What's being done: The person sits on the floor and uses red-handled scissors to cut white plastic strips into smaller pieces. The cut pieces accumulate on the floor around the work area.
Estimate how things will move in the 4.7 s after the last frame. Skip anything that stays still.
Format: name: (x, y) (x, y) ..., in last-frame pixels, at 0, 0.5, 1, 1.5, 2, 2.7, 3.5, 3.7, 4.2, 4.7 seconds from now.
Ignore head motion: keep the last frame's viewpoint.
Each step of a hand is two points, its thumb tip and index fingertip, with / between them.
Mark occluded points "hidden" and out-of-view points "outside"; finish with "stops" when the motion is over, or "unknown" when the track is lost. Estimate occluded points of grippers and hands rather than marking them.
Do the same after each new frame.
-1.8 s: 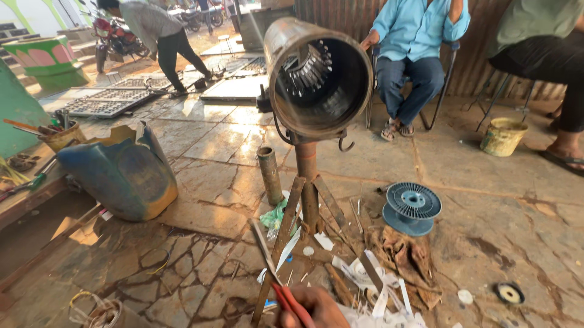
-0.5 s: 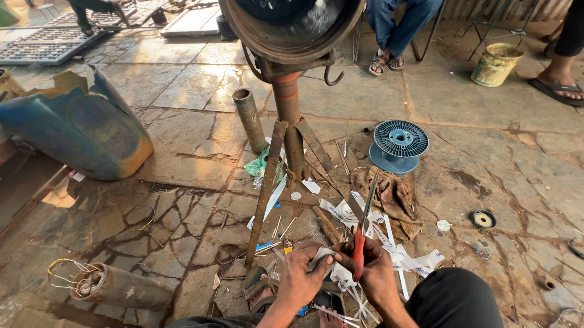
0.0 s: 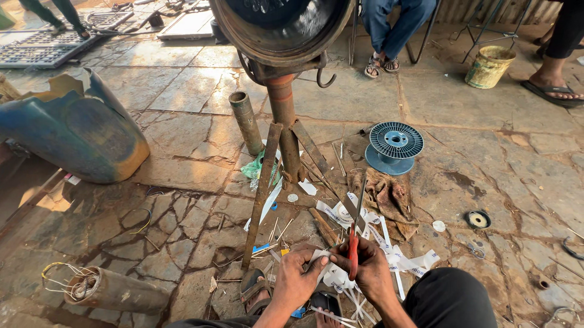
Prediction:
red-handled scissors: (354, 232) (360, 230) (334, 244) (344, 240) (379, 225) (360, 234) (358, 234) (353, 233) (347, 237) (326, 250)
long white printed plastic strip: (392, 257) (392, 257) (392, 257) (392, 257) (392, 257) (352, 287) (349, 285) (346, 286) (342, 287) (349, 266)
short white printed plastic strip: (320, 261) (307, 275) (306, 264) (302, 267) (278, 318) (300, 325) stops
short white printed plastic strip: hidden hidden hidden hidden hidden (334, 265) (332, 263) (331, 264) (328, 263) (292, 245)
left hand: (326, 259)/(325, 260) (313, 248)/(316, 257) (306, 249)/(305, 251) (301, 246)/(299, 245) (291, 277)/(277, 270) (343, 266)/(346, 279) (339, 262)/(340, 277) (336, 262)/(340, 274) (332, 258)/(336, 272) (281, 224)/(292, 228)
right hand: (336, 259)/(341, 250) (340, 254)/(345, 243) (331, 258)/(338, 255) (336, 256)/(339, 249) (358, 247)/(364, 241) (345, 259)/(349, 250) (343, 255)/(346, 248) (339, 257)/(342, 249) (333, 262)/(339, 248) (308, 273)/(315, 267)

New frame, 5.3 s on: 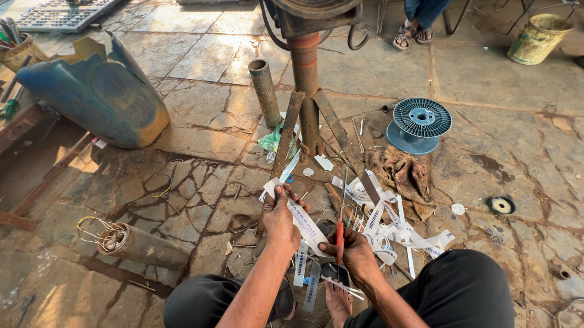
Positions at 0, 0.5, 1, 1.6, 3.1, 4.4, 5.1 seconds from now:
red-handled scissors: (340, 223) (348, 233) (350, 226) (313, 257) (320, 247) (353, 230) (383, 214)
long white printed plastic strip: (370, 232) (395, 235) (398, 234) (342, 206) (348, 210) (362, 215) (364, 200)
short white printed plastic strip: hidden hidden hidden hidden hidden (312, 229) (295, 222)
short white printed plastic strip: (299, 217) (327, 252) (309, 246) (263, 210) (285, 221) hidden hidden
left hand: (281, 186)/(289, 190) (332, 251)/(330, 234) (326, 252)/(326, 249) (260, 196)/(267, 199) (290, 209)/(290, 214) (324, 221)/(326, 221) (296, 196)/(303, 203)
right hand: (323, 246)/(330, 240) (339, 253)/(342, 242) (341, 245)/(349, 234) (322, 272)/(319, 263) (314, 266)/(322, 270) (337, 231)/(345, 230) (360, 219)/(370, 221)

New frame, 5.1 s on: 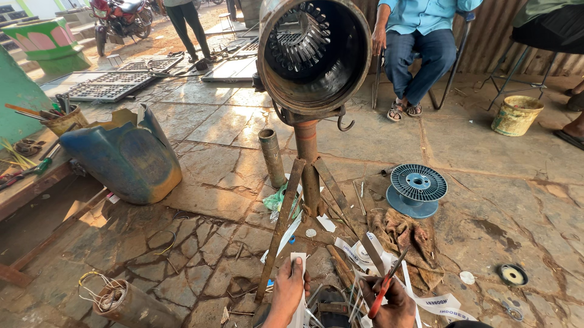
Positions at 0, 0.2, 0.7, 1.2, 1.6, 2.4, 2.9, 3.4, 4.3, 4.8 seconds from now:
red-handled scissors: (387, 281) (394, 278) (431, 278) (409, 272) (382, 273) (384, 277) (378, 277) (376, 278) (377, 281) (372, 281)
long white printed plastic strip: (367, 264) (367, 264) (367, 264) (367, 264) (367, 300) (370, 311) (366, 310) (366, 311) (361, 311) (354, 304)
short white printed plastic strip: (297, 287) (299, 288) (303, 315) hidden hidden hidden hidden hidden hidden hidden
short white printed plastic strip: hidden hidden hidden outside (344, 296) outside outside outside outside (332, 310)
left hand: (299, 259)/(306, 266) (300, 264)/(308, 268) (300, 307)/(287, 302) (320, 300)/(317, 298) (352, 298)/(343, 286) (357, 307)/(358, 318) (353, 301)/(356, 313) (350, 301)/(352, 312) (349, 297)/(352, 309) (336, 285)/(345, 293)
right hand: (364, 285)/(374, 288) (370, 284)/(380, 288) (399, 281)/(411, 284) (381, 284)/(389, 281) (362, 297)/(368, 292) (364, 298)/(372, 293) (362, 296)/(371, 293) (359, 297)/(366, 293) (357, 292)/(364, 289) (346, 301)/(357, 291)

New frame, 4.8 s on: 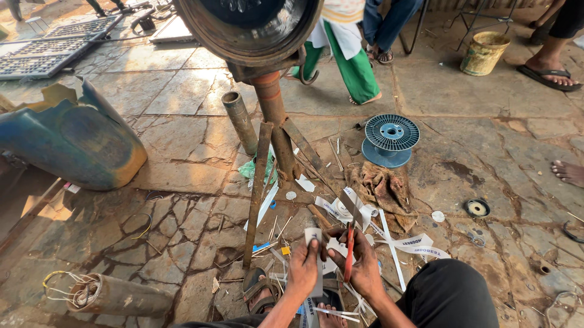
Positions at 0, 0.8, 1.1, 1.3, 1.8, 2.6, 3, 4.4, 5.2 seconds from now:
red-handled scissors: (351, 231) (335, 236) (332, 246) (328, 253) (334, 244) (323, 259) (322, 257) (316, 264) (317, 264)
long white printed plastic strip: (336, 255) (341, 246) (348, 242) (354, 237) (331, 223) (314, 224) (310, 226) (315, 237) (317, 237)
short white printed plastic strip: (315, 264) (288, 238) (285, 238) (284, 238) (279, 238) (259, 243) (264, 244) (278, 251) (280, 252)
left hand: (317, 240)/(327, 246) (270, 215)/(267, 208) (323, 272)/(322, 258) (322, 280)/(323, 273) (283, 236)/(289, 233) (258, 224)/(265, 223) (264, 227)/(272, 224) (280, 234)/(287, 236) (283, 234)/(290, 235)
right hand: (327, 255)/(338, 243) (320, 256)/(326, 251) (334, 265)/(335, 259) (334, 266)/(334, 264) (334, 263)/(335, 266) (334, 269)/(336, 279) (332, 268)/(335, 278) (321, 279)/(324, 287) (320, 278)/(326, 290)

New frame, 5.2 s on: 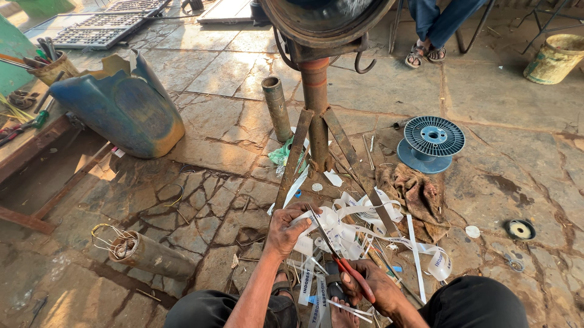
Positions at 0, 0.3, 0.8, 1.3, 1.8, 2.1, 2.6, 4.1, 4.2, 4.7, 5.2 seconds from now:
red-handled scissors: (338, 259) (338, 258) (341, 255) (378, 232) (450, 237) (445, 229) (403, 229) (336, 260) (336, 260) (339, 258) (344, 255)
long white printed plastic strip: (345, 231) (346, 230) (351, 232) (362, 242) (394, 230) (371, 234) stops
short white printed plastic strip: hidden hidden (311, 241) (337, 240) (375, 236) (399, 234) (338, 259) (299, 188) (301, 190) (302, 186) (313, 185)
short white printed plastic strip: (303, 241) (303, 241) hidden hidden hidden hidden (328, 226) (283, 208) (283, 208) (286, 209) (297, 217)
left hand: (309, 224)/(315, 226) (310, 225)/(314, 229) (320, 231)/(326, 233) (344, 238)/(343, 240) (399, 221)/(387, 200) (409, 244)/(404, 227) (341, 235)/(341, 236) (312, 215)/(307, 201) (312, 215)/(307, 201) (317, 217)/(311, 201) (327, 223)/(320, 202)
right hand: (340, 273)/(344, 287) (339, 279)/(337, 283) (343, 269)/(346, 281) (356, 249)/(362, 246) (424, 232)/(433, 234) (419, 240)/(431, 240) (377, 243)/(384, 241) (325, 278)/(332, 280) (325, 277)/(332, 280) (327, 276)/(332, 275) (329, 271)/(337, 274)

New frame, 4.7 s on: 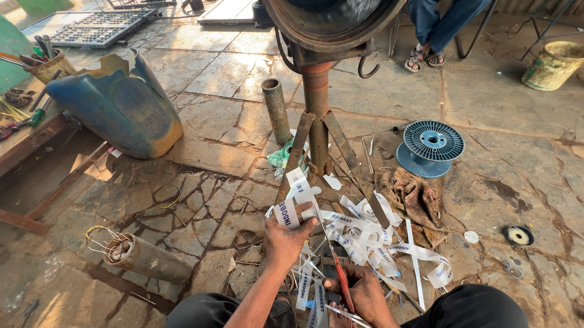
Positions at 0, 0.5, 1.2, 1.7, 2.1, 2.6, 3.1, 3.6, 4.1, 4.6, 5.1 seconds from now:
red-handled scissors: (338, 264) (343, 260) (341, 257) (338, 261) (341, 260) (348, 252) (383, 239) (381, 237) (380, 237) (327, 260) (330, 258)
short white printed plastic strip: (302, 191) (313, 190) (320, 212) (319, 226) (327, 235) (332, 241) (348, 253) (348, 252) (334, 256) (296, 189) (298, 187)
short white printed plastic strip: (286, 214) (297, 222) (296, 218) (290, 213) (299, 218) (304, 222) hidden hidden hidden (284, 211) (291, 215)
left hand: (317, 223)/(310, 206) (326, 229)/(319, 208) (323, 229)/(319, 212) (315, 221)/(311, 205) (326, 229)/(321, 211) (331, 235)/(326, 217) (356, 275)/(349, 250) (338, 244)/(336, 241) (339, 239)/(338, 238) (306, 215)/(301, 203) (309, 217)/(303, 203)
right hand: (326, 282)/(330, 281) (328, 277)/(335, 280) (328, 274)/(334, 277) (325, 278)/(332, 278) (328, 274)/(337, 280) (335, 266)/(340, 271) (362, 253)/(365, 246) (363, 252)/(368, 248) (361, 252)/(365, 250) (322, 280)/(328, 281) (321, 277)/(327, 282)

